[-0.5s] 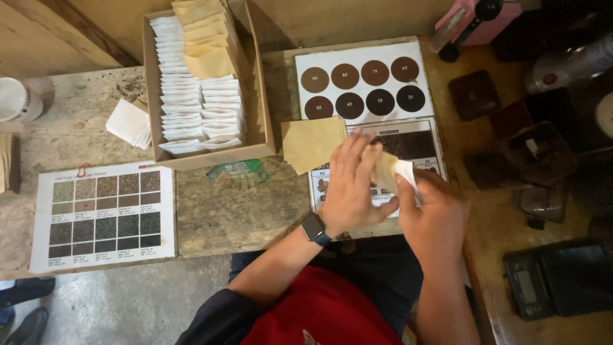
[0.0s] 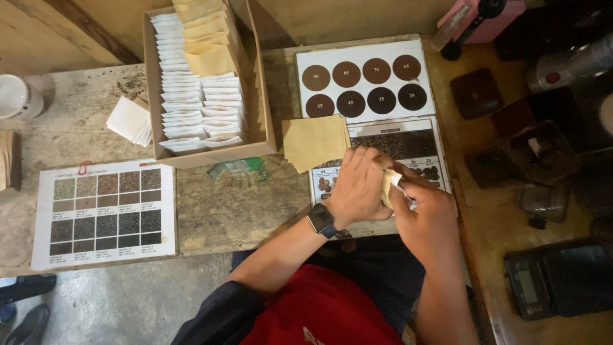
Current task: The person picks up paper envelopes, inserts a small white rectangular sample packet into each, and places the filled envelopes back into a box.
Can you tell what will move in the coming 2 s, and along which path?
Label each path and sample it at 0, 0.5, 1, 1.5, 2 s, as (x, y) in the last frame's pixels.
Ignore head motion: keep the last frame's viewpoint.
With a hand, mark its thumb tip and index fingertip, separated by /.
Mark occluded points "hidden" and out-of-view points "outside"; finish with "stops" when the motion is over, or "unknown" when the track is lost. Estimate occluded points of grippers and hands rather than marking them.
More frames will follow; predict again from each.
tan paper envelope: (388, 186) (390, 197) (397, 192) (382, 187) (347, 180)
left hand: (388, 186)/(390, 169) (394, 194)/(392, 178) (406, 228)/(404, 169) (369, 178)/(370, 176) (324, 170)/(326, 157)
right hand: (395, 189)/(393, 195) (401, 199)/(396, 198) (411, 196)/(406, 193) (380, 218)/(390, 185) (363, 184)/(367, 181)

